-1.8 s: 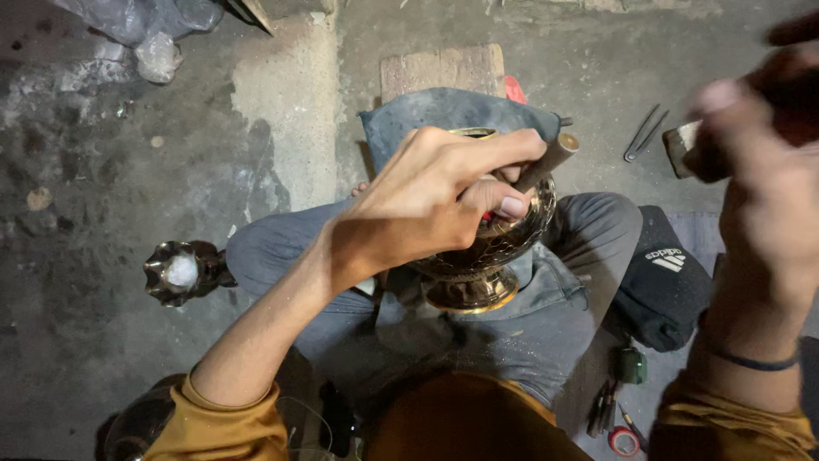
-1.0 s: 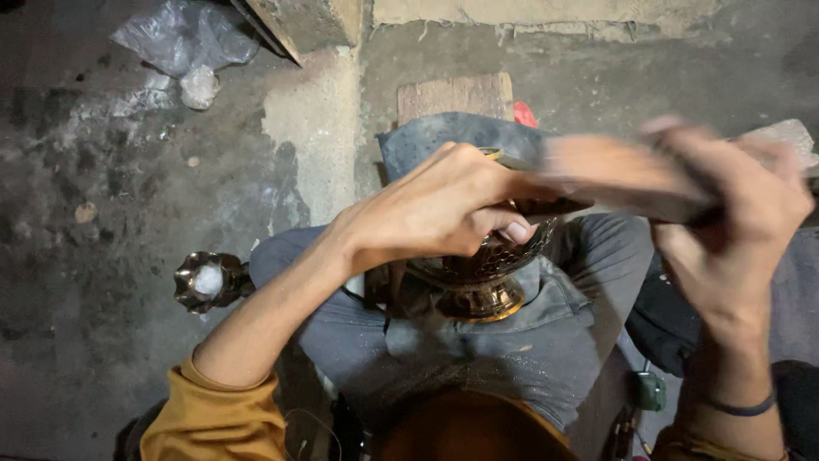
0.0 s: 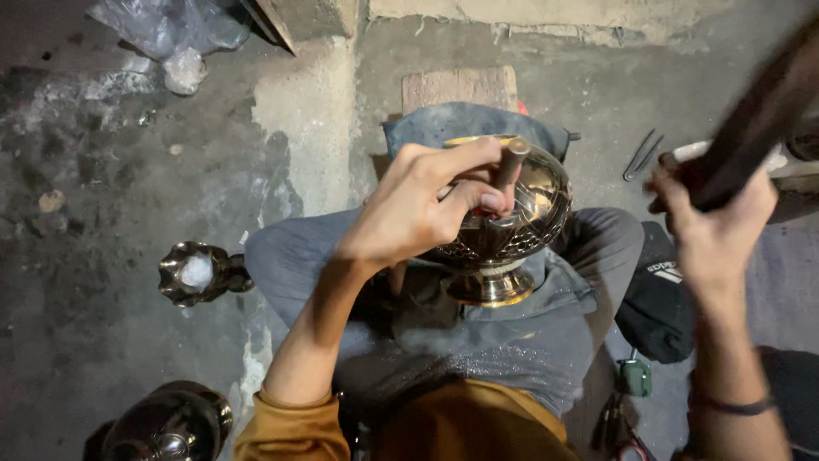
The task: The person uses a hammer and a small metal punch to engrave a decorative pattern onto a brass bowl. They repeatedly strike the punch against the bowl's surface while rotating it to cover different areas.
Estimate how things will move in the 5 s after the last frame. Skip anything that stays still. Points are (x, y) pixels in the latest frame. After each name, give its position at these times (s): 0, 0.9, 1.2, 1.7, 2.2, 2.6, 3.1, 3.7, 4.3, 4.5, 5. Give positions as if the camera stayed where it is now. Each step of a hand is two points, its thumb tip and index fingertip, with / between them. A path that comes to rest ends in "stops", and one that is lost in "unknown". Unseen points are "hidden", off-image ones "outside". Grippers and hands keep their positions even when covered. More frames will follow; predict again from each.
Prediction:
wooden striking block: (761, 115) (603, 95) (528, 126) (500, 117) (424, 131) (418, 137) (360, 217) (342, 249) (735, 147) (772, 125) (553, 123)
small metal punch: (509, 169) (514, 175) (492, 177) (476, 179) (461, 195) (455, 204) (456, 226) (459, 205) (464, 181) (476, 173) (500, 184)
engraved brass bowl: (493, 209) (495, 209) (494, 210) (492, 207) (494, 212) (495, 211) (496, 219) (494, 226) (493, 209) stops
left hand: (484, 185)/(513, 160) (493, 191)/(506, 161) (475, 195)/(480, 190) (472, 189)/(474, 183) (465, 197)/(472, 203) (467, 207)/(469, 217) (466, 226)/(463, 215) (463, 231)/(449, 226) (477, 199)/(474, 190) (489, 192)/(487, 179) (487, 189)/(498, 183)
right hand: (669, 183)/(687, 165) (671, 156)/(615, 75) (615, 121)/(568, 54) (611, 105)/(524, 47) (574, 106)/(479, 92) (588, 112)/(493, 88) (556, 147)/(468, 141) (524, 167)/(420, 148) (642, 201)/(660, 188) (637, 205)/(667, 182) (669, 142)/(634, 63)

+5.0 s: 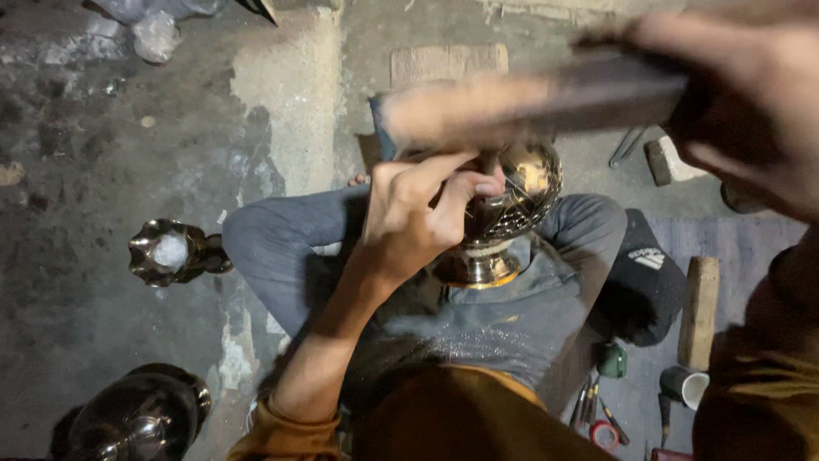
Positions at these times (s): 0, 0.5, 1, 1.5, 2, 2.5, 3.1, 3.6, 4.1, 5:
wooden striking block: (544, 102) (658, 77) (605, 162) (607, 180) (607, 192) (692, 134) (614, 63) (393, 201) (725, 108) (554, 77)
small metal punch: (489, 164) (518, 168) hidden hidden hidden (390, 187) (436, 200) (416, 188) (395, 177) (486, 156)
left hand: (476, 169)/(486, 163) (498, 183)/(509, 158) (500, 202)/(524, 187) (505, 212)/(541, 193) (510, 206)/(529, 199) (420, 188)/(424, 186) (452, 196)/(461, 204) (451, 209)/(449, 202) (424, 181)/(416, 175) (480, 179)/(490, 180)
right hand: (659, 125)/(629, 41) (687, 174)/(665, 78) (677, 193)/(707, 105) (671, 194)/(672, 131) (668, 197)/(693, 174) (619, 187)/(652, 157) (644, 167)/(653, 61) (542, 113)/(443, 84) (640, 171)/(658, 149) (626, 138)/(611, 69)

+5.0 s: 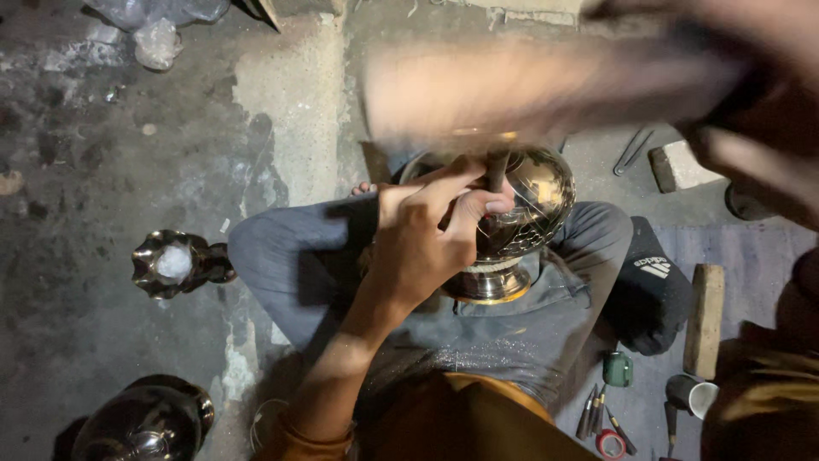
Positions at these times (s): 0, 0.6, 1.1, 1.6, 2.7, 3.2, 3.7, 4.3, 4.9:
wooden striking block: (563, 90) (672, 93) (642, 163) (719, 178) (761, 80) (629, 77) (530, 102) (523, 3) (386, 117)
small metal punch: (496, 170) (520, 185) (544, 197) (556, 212) (529, 159) (515, 161) (490, 168) (467, 186) (458, 195)
left hand: (490, 193)/(500, 194) (500, 200)/(505, 188) (507, 207)/(527, 185) (514, 213)/(565, 202) (508, 183)/(519, 155) (492, 184)/(490, 179) (485, 188)/(483, 193) (467, 194)/(474, 200) (462, 200)/(471, 206)
right hand: (636, 151)/(621, 82) (681, 170)/(643, 81) (690, 208)/(670, 132) (689, 204)/(703, 162) (664, 147)/(670, 119) (637, 118)/(632, 81) (645, 96)/(593, 44) (605, 107)/outside (569, 100)/(497, 71)

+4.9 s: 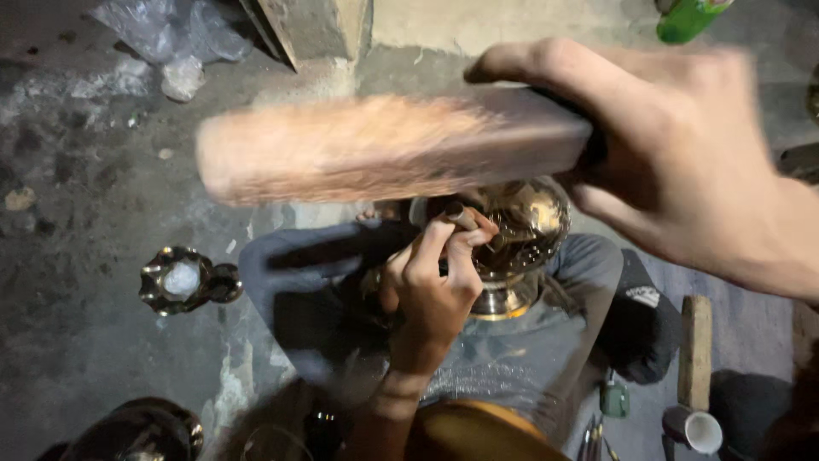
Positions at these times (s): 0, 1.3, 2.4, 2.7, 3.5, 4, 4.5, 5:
wooden striking block: (403, 145) (470, 192) (586, 134) (727, 114) (624, 157) (496, 117) (446, 170) (449, 184)
small metal punch: (463, 219) (460, 235) (519, 183) (544, 195) (533, 205) (487, 197) (452, 234) (463, 238)
left hand: (467, 223)/(476, 229) (471, 236)/(478, 241) (501, 204)/(502, 189) (505, 204)/(535, 192) (519, 228)/(511, 213) (475, 208)/(486, 208) (473, 230)/(476, 239) (468, 237)/(472, 244)
right hand: (566, 135)/(504, 108) (607, 164)/(564, 140) (662, 178)/(639, 109) (659, 202)/(638, 142) (653, 196)/(661, 136) (585, 142)/(547, 83) (585, 136)/(543, 94) (601, 161)/(540, 120)

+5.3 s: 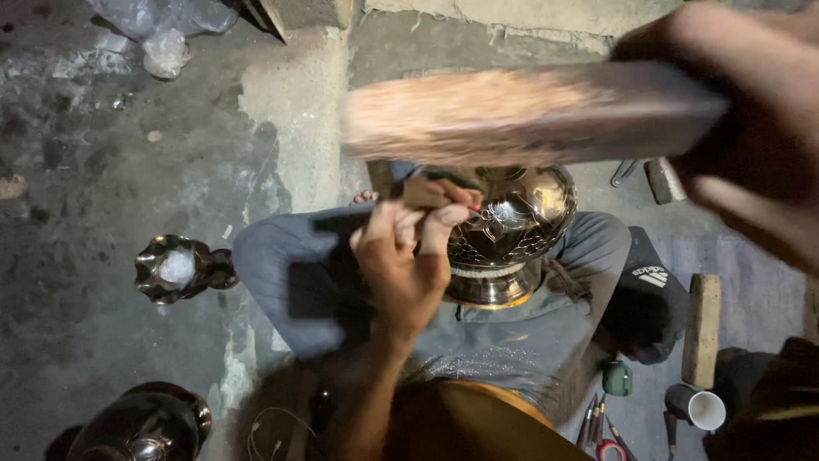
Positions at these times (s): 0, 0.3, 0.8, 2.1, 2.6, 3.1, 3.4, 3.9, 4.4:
wooden striking block: (537, 115) (594, 57) (516, 91) (508, 126) (601, 90) (788, 86) (627, 157) (781, 135) (605, 147)
small metal punch: (438, 192) (474, 165) (479, 168) (475, 185) (497, 179) (526, 180) (524, 193) (522, 198) (534, 173)
left hand: (451, 199)/(453, 203) (482, 183)/(486, 183) (480, 184)/(487, 186) (479, 193)/(485, 198) (487, 192)/(487, 188) (499, 200)/(509, 179) (500, 205)/(517, 180) (510, 198)/(537, 170) (514, 196)/(534, 160)
right hand: (663, 168)/(621, 85) (670, 119)/(660, 52) (609, 100)/(572, 70) (643, 113)/(583, 34) (653, 113)/(617, 26) (682, 155)/(698, 47) (689, 188)/(711, 95) (696, 185)/(689, 109) (677, 164)/(686, 102)

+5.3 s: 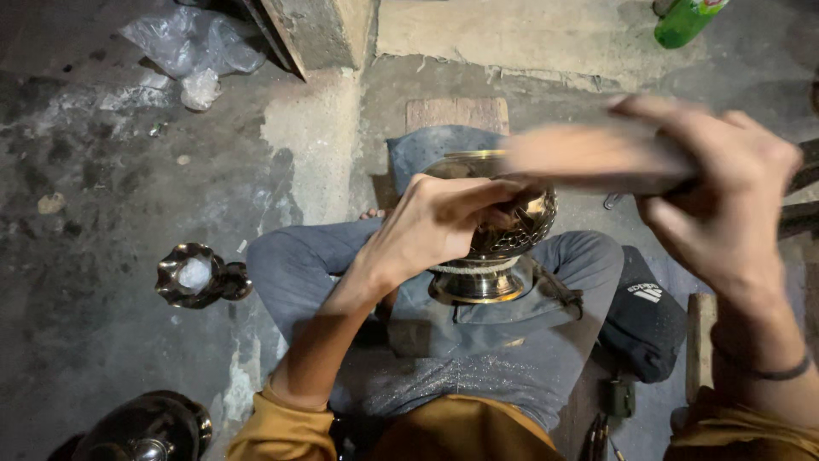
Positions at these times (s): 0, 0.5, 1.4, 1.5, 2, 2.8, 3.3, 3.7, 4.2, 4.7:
wooden striking block: (601, 159) (633, 173) (696, 104) (617, 102) (490, 123) (662, 33) (630, 56) (635, 182) (656, 226) (528, 162)
small metal punch: (522, 196) (453, 164) (504, 170) (502, 169) (474, 176) (486, 170) (507, 172) (486, 174) (486, 195) (478, 204)
left hand: (496, 218)/(518, 189) (462, 182)/(477, 170) (486, 192)/(497, 177) (486, 192)/(495, 175) (474, 194)/(475, 189) (484, 192)/(485, 178) (488, 196)/(498, 171) (481, 187)/(499, 169) (494, 205)/(490, 185) (494, 206)/(484, 195)
right hand: (650, 169)/(621, 129) (622, 212)/(632, 182) (635, 131)/(651, 118) (611, 132)/(618, 100) (570, 104)/(516, 58) (612, 87)/(602, 39) (617, 130)/(593, 74) (623, 202)/(624, 161) (599, 239)/(611, 240) (631, 173)/(624, 105)

